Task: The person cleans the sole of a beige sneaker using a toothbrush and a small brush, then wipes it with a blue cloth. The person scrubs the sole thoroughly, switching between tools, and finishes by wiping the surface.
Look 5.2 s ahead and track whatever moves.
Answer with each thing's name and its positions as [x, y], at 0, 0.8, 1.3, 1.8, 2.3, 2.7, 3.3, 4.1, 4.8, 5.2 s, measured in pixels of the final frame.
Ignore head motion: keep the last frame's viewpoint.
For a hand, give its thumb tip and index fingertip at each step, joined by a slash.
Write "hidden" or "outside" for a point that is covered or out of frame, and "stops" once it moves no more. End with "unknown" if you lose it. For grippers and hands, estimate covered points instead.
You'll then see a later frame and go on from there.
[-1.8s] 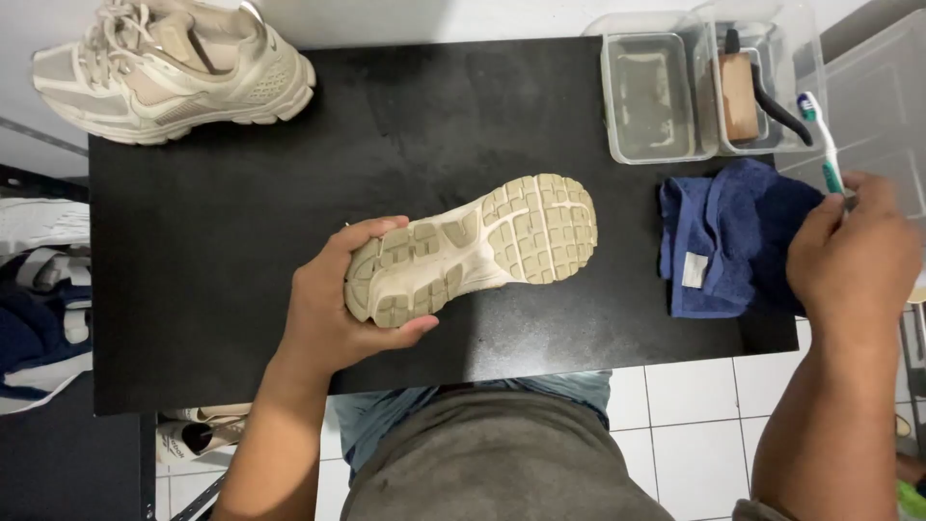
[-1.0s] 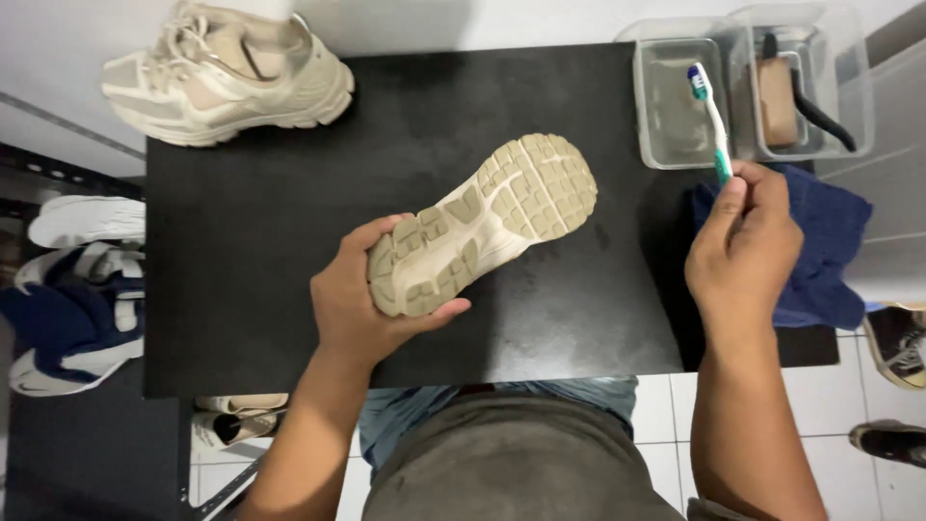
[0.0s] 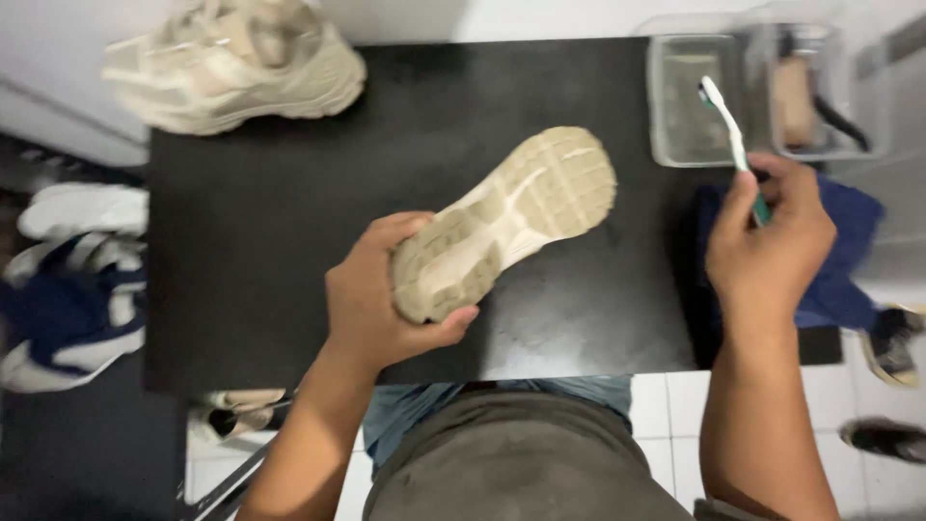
white and green toothbrush: [741, 156] [737, 169] [749, 170] [724, 195] [570, 280] [548, 237] [537, 245] [561, 251] [543, 239] [535, 242]
left hand: [472, 304]/[418, 227] [492, 315]/[434, 222] [492, 315]/[431, 220] [502, 320]/[442, 228] [498, 318]/[441, 221] [493, 314]/[447, 219] stops
right hand: [750, 179]/[754, 161] [742, 182]/[744, 163] [767, 192]/[765, 183] [754, 208]/[746, 224] [586, 278]/[583, 281] [557, 230]/[565, 227] [543, 244]/[546, 243] [567, 253]/[570, 250] [549, 236]/[549, 226] [540, 243]/[539, 241]

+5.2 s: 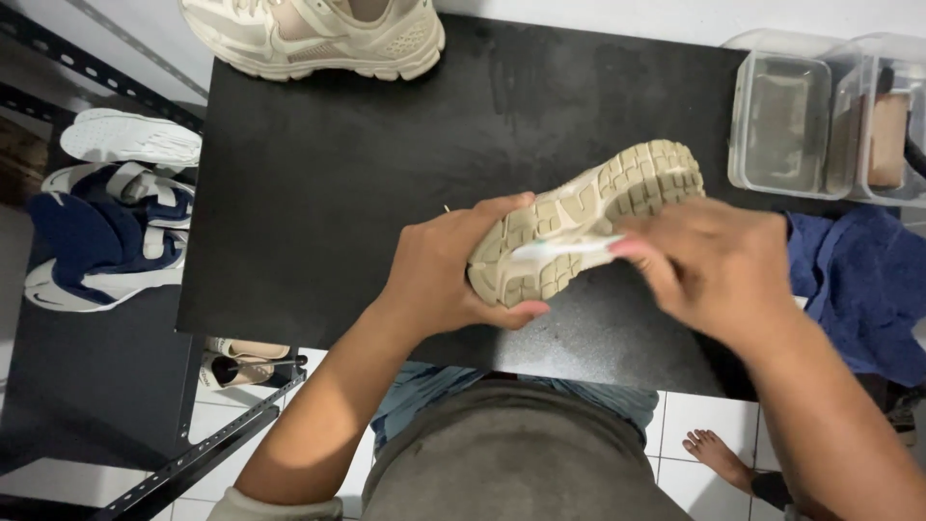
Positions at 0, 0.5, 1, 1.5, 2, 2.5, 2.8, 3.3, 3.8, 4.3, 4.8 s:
beige sneaker: [584, 220] [584, 223] [587, 227] [585, 228] [596, 224] [607, 204] [610, 210] [611, 218] [599, 228] stops
white and green toothbrush: [611, 245] [618, 257] [612, 265] [642, 243] [629, 224] [641, 281] [640, 278] [651, 277] [627, 270] [619, 242] [620, 228]
left hand: [546, 307]/[527, 204] [546, 308]/[531, 205] [544, 310]/[532, 208] [540, 312]/[533, 207] [529, 309]/[531, 203] [550, 290]/[545, 180] [549, 295]/[550, 185] [539, 298]/[559, 188] [541, 308]/[566, 200] stops
right hand: [618, 247]/[612, 244] [632, 265]/[618, 259] [635, 263]/[609, 275] [641, 249]/[651, 257] [658, 197]/[637, 228] [662, 301]/[645, 296] [654, 297]/[644, 288] [675, 295]/[660, 288] [646, 267]/[636, 282] [618, 238]/[638, 237] [619, 233]/[637, 220]

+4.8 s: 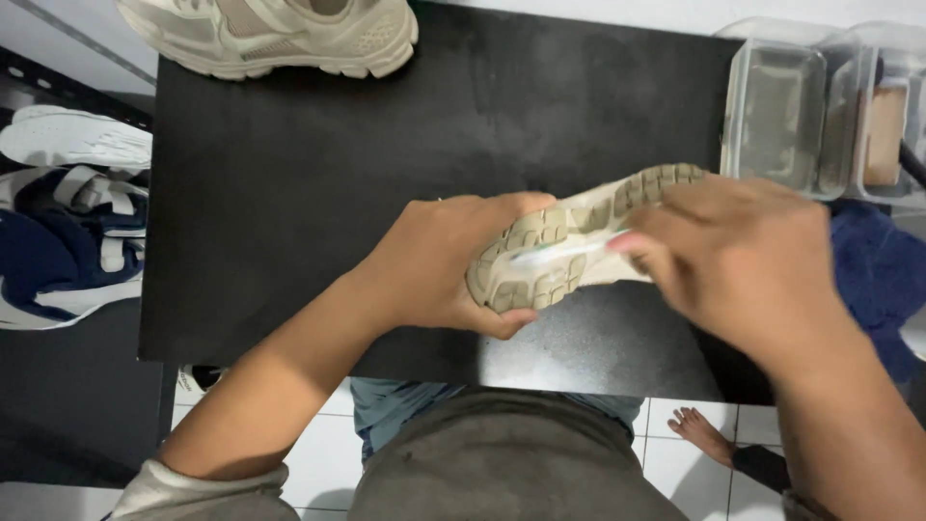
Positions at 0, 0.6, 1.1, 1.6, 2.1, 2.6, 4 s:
beige sneaker: [589, 236] [601, 236] [602, 228] [609, 245] [603, 241] [608, 232] [608, 234]
white and green toothbrush: [608, 240] [624, 275] [616, 282] [598, 261] [658, 285] [635, 269] [641, 282]
right hand: [607, 248]/[626, 230] [629, 279]/[643, 274] [627, 295]/[638, 321] [609, 280]/[611, 297] [668, 304]/[679, 330] [640, 286]/[651, 311] [660, 288]/[684, 329]

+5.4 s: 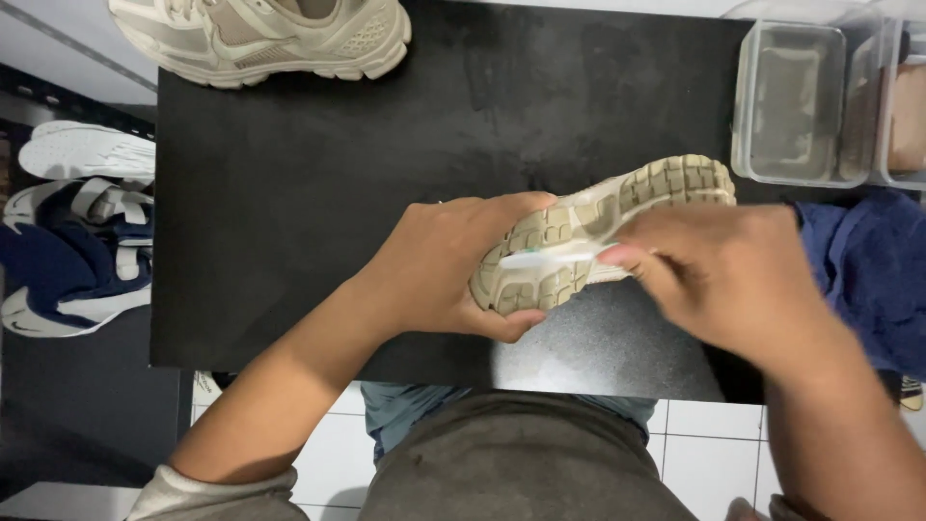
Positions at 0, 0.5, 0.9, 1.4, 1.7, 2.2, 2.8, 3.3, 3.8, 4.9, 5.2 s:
beige sneaker: [599, 232] [593, 255] [587, 221] [604, 197] [599, 195] [604, 198] [616, 235] [621, 237] [619, 239] [420, 258] [417, 257]
white and green toothbrush: [596, 255] [556, 234] [598, 234] [640, 331] [597, 354] [621, 355] [636, 292] [629, 274] [640, 282] [471, 300] [499, 287]
left hand: [536, 316]/[546, 205] [533, 325]/[553, 215] [536, 310]/[543, 203] [612, 348]/[546, 196] [600, 316]/[549, 201] [587, 326]/[553, 208] [553, 335]/[576, 202] [550, 320]/[575, 202] [549, 320]/[571, 209] [399, 369]/[349, 261] [394, 363]/[335, 263]
right hand: [606, 261]/[610, 261] [555, 230]/[593, 209] [604, 236]/[639, 231] [657, 359]/[641, 317] [621, 394]/[605, 346] [648, 387]/[631, 352] [659, 309]/[654, 299] [640, 294]/[637, 297] [653, 305]/[652, 303] [489, 323]/[484, 307] [526, 312]/[520, 297]

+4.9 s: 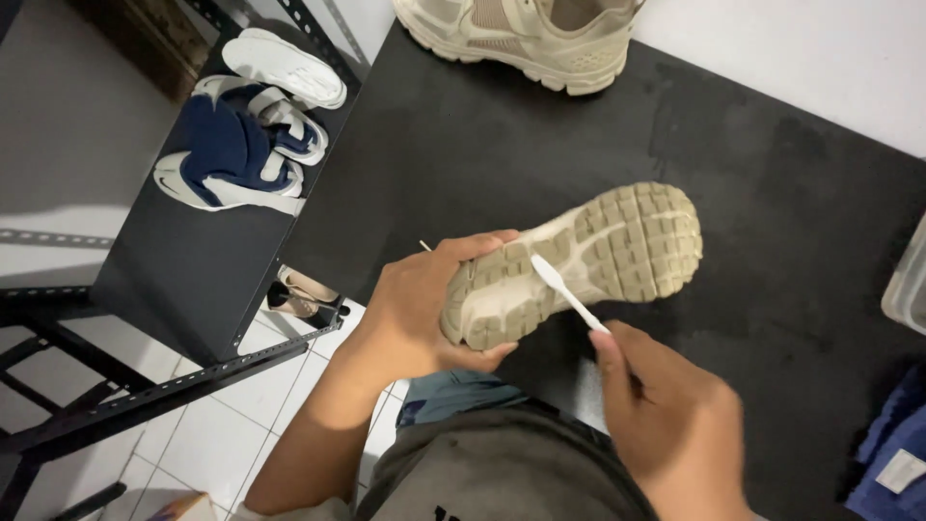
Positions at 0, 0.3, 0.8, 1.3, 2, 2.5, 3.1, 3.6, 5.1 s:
beige sneaker: [570, 263] [567, 262] [566, 259] [568, 260] [568, 263] [572, 261] [648, 268] [749, 270] [746, 317]
white and green toothbrush: [590, 320] [622, 318] [604, 306] [604, 331] [624, 321] [641, 315] [665, 337] [768, 371] [766, 339]
left hand: [510, 352]/[502, 241] [505, 345]/[492, 238] [506, 346]/[489, 237] [508, 345]/[489, 238] [508, 347]/[497, 240] [509, 342]/[491, 236] [568, 338]/[578, 236] [641, 311]/[695, 218] [643, 351]/[702, 264]
right hand: [603, 347]/[598, 331] [642, 352]/[636, 336] [608, 331]/[611, 353] [607, 358]/[614, 365] [644, 338]/[647, 332] [657, 337]/[647, 339] [671, 364]/[672, 347] [773, 394]/[769, 385] [785, 345]/[792, 356]

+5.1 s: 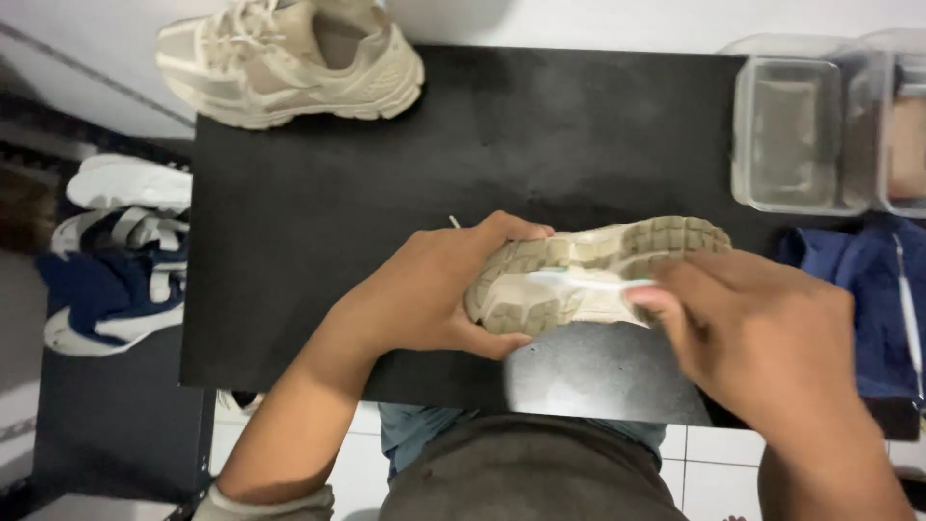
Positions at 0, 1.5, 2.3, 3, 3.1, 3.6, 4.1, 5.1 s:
beige sneaker: [596, 275] [592, 269] [587, 206] [591, 203] [591, 205] [591, 209] [595, 217] [586, 253]
white and green toothbrush: [622, 287] [587, 341] [584, 316] [618, 308] [625, 323] [606, 330] [602, 289] [632, 306]
left hand: [524, 342]/[543, 240] [527, 357]/[529, 238] [572, 327]/[514, 183] [567, 311]/[521, 190] [566, 309]/[522, 193] [564, 311]/[527, 199] [553, 314]/[532, 198] [519, 328]/[534, 227]
right hand: [632, 289]/[653, 291] [604, 362]/[613, 368] [590, 337]/[593, 342] [626, 331]/[618, 337] [634, 354]/[631, 355] [614, 354]/[613, 356] [604, 308]/[610, 324] [640, 330]/[650, 352]

